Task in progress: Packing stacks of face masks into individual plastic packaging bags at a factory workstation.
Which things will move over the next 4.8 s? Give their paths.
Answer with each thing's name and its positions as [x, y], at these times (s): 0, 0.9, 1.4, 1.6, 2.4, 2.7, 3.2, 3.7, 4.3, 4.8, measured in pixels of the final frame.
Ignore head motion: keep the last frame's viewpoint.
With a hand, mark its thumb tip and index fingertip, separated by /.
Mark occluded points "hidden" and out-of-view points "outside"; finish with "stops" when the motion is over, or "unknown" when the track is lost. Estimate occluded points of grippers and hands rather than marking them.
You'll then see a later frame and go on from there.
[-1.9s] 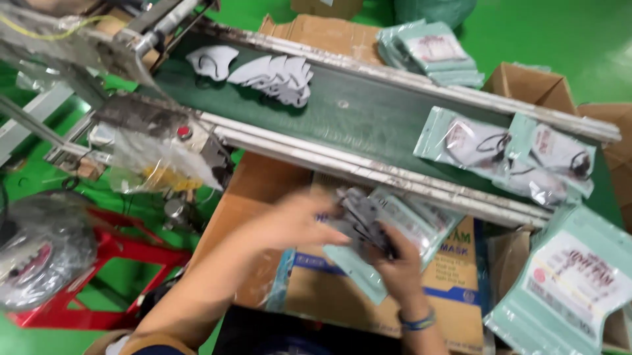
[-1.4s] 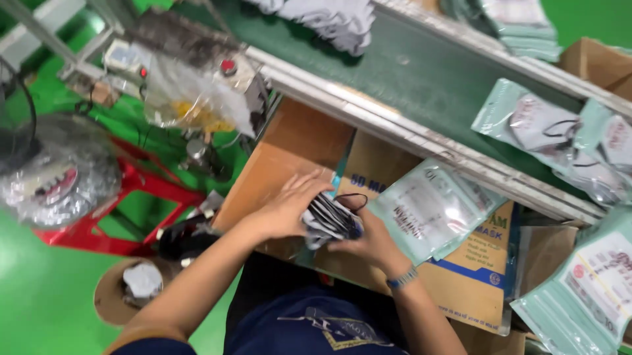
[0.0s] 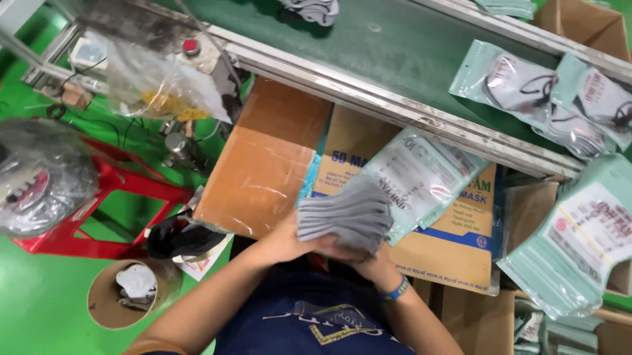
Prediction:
stack of grey face masks: [346, 217] [367, 260] [351, 219] [362, 193] [365, 271] [379, 271] [562, 98] [577, 100] [577, 100] hidden
stack of grey face masks: [311, 10] [311, 10] [311, 10] [311, 10] [311, 10] [311, 10] [311, 10] outside [437, 137] [339, 204]
mint green plastic mask bag: [407, 184] [416, 179] [426, 211] [403, 209] [367, 260] [382, 261] [546, 85] [622, 105] stops
left hand: [328, 249]/[330, 201] [360, 262]/[370, 246] [321, 217]/[335, 205] [350, 201]/[350, 193] [357, 246]/[358, 222] [359, 243]/[355, 234] [488, 71]/[487, 56] [328, 16]/[336, 3] [413, 155]/[420, 98] [323, 221]/[340, 177]
right hand: [337, 247]/[344, 217] [402, 196]/[394, 182] [385, 207]/[382, 193] [356, 214]/[363, 186] [378, 244]/[375, 239] [397, 239]/[394, 237] [536, 219]/[543, 211] unknown

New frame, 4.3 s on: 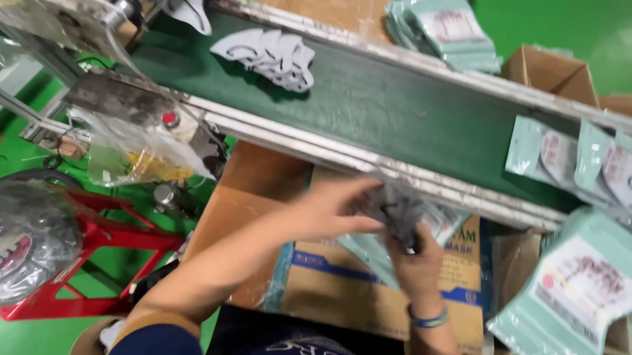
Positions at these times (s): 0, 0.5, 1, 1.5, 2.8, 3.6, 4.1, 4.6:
stack of grey face masks: [397, 209] [308, 269] [310, 270] [345, 283] [339, 273] [355, 354] [348, 342] [413, 310]
mint green plastic mask bag: [395, 242] [395, 242] [395, 242] [395, 242] [394, 229] [340, 345] [345, 331] [410, 303]
left hand: [377, 223]/[382, 166] [294, 284]/[311, 239] [303, 284]/[307, 250] [304, 333]/[302, 244] [322, 283]/[341, 262] [347, 353]/[357, 338] [324, 324]/[322, 303] [336, 322]/[335, 308]
right hand: [387, 233]/[407, 208] [316, 293]/[330, 250] [314, 288]/[318, 267] [336, 297]/[341, 272] [379, 255]/[370, 246] [337, 332]/[339, 301] [359, 316]/[360, 307] [439, 275]/[440, 274]

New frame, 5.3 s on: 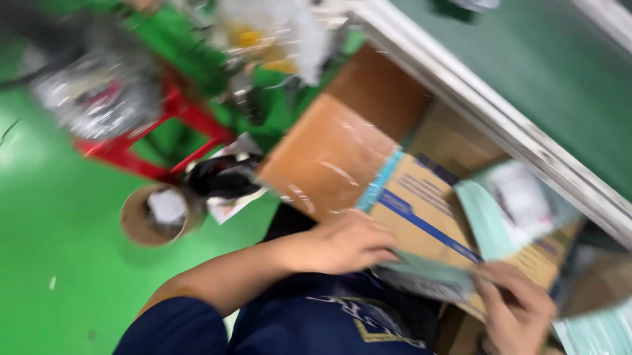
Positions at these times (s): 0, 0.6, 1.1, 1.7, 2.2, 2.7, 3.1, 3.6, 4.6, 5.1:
stack of grey face masks: [420, 283] [418, 273] outside outside hidden hidden hidden hidden hidden hidden
stack of grey face masks: [476, 5] [476, 5] outside outside [505, 195] [429, 179] [398, 192] [406, 212] [421, 250] [429, 249]
mint green plastic mask bag: [423, 276] [431, 266] outside outside hidden hidden hidden hidden hidden hidden
mint green plastic mask bag: [513, 207] [513, 207] [513, 207] [513, 207] [513, 207] [513, 207] [513, 207] [513, 207] [513, 207] [504, 197]
left hand: [391, 262]/[389, 253] [436, 254]/[429, 243] [429, 23]/outside outside [444, 196]/[485, 127] [399, 209]/[412, 181] [370, 213]/[391, 165] [382, 213]/[405, 184] [389, 234]/[404, 213] [412, 248]/[443, 208]
right hand: [482, 281]/[481, 276] [464, 292]/[475, 259] unknown

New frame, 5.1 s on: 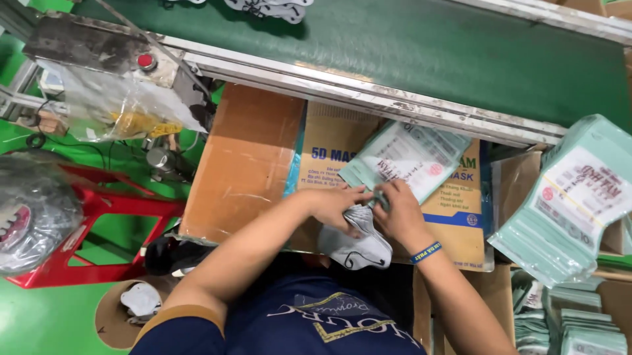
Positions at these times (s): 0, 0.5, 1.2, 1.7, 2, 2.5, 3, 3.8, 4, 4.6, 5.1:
stack of grey face masks: [355, 240] [359, 234] [342, 206] [337, 199] [361, 193] [350, 222] [337, 261] [442, 194] [542, 117] [548, 97] [548, 97]
stack of grey face masks: [269, 9] [269, 9] [269, 9] [269, 9] [269, 9] [269, 9] [269, 9] [269, 9] outside outside [342, 166]
mint green plastic mask bag: [403, 165] [396, 178] [384, 197] [380, 175] [352, 194] [332, 255] [339, 253] [453, 173] [554, 109] [556, 97] [556, 97]
left hand: [355, 241]/[370, 193] [350, 233]/[362, 221] [340, 212]/[349, 206] [340, 208]/[341, 199] [343, 204]/[352, 193] [365, 268]/[374, 249] [335, 248]/[330, 220] [343, 178]/[345, 147] [301, 46]/outside [377, 24]/[376, 16] [337, 186]/[348, 119]
right hand: [376, 205]/[377, 187] [395, 189]/[386, 179] [352, 214]/[356, 183] [353, 215]/[354, 188] [333, 237]/[331, 205] [354, 266]/[345, 238] [360, 242]/[355, 237] [529, 166]/[522, 165] [591, 136]/[587, 135] [425, 161]/[443, 134] [361, 194]/[366, 172]

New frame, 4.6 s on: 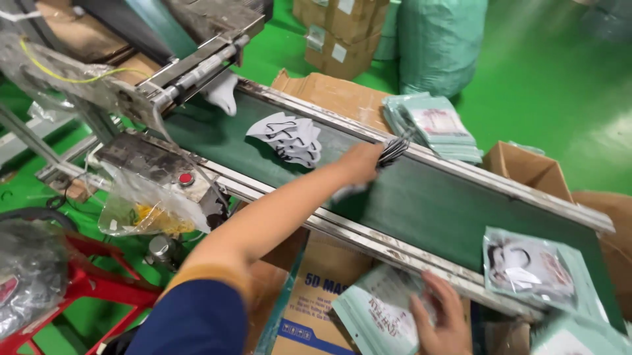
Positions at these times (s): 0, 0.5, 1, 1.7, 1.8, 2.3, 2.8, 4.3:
stack of grey face masks: [383, 160] [320, 327] [277, 347] outside outside [264, 336] outside outside
mint green plastic mask bag: [383, 311] [383, 311] [383, 311] [383, 311] [383, 311] [385, 307] [361, 310] outside
left hand: [376, 167]/[376, 161] [319, 323]/[338, 258] [279, 342]/[293, 283] [289, 344]/[296, 314] outside/[300, 314] [272, 338]/[292, 309] outside outside
right hand: [410, 301]/[428, 277] [342, 330]/[351, 307] [300, 336]/[308, 301] [307, 349]/[309, 322] [311, 350]/[311, 322] [363, 339]/[364, 312] [354, 350]/[352, 334] outside

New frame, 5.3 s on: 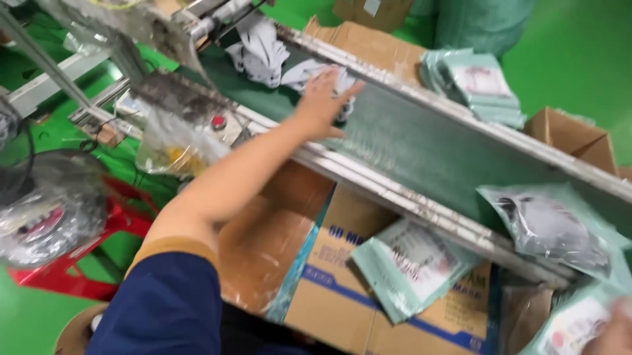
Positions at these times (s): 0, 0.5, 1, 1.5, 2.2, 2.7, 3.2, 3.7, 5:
stack of grey face masks: [321, 87] [379, 108] [364, 272] [303, 312] [336, 305] [342, 332] [339, 334] [333, 283] outside
mint green plastic mask bag: [410, 266] [410, 266] [410, 266] [410, 266] [410, 266] [399, 263] [395, 265] [398, 306] [346, 354]
left hand: [343, 138]/[363, 87] [375, 120]/[380, 103] [334, 290]/[357, 231] [310, 300]/[323, 267] [310, 319]/[325, 292] [337, 330]/[360, 292] [340, 330]/[356, 311] [350, 279]/[356, 269] [341, 322]/[339, 312]
right hand: [590, 295]/[596, 292] [437, 263]/[450, 247] [350, 280]/[365, 252] [325, 301]/[329, 276] [348, 306]/[352, 287] [375, 294]/[378, 282] [390, 274]/[385, 259] [355, 289]/[364, 263] [401, 339]/[395, 326]

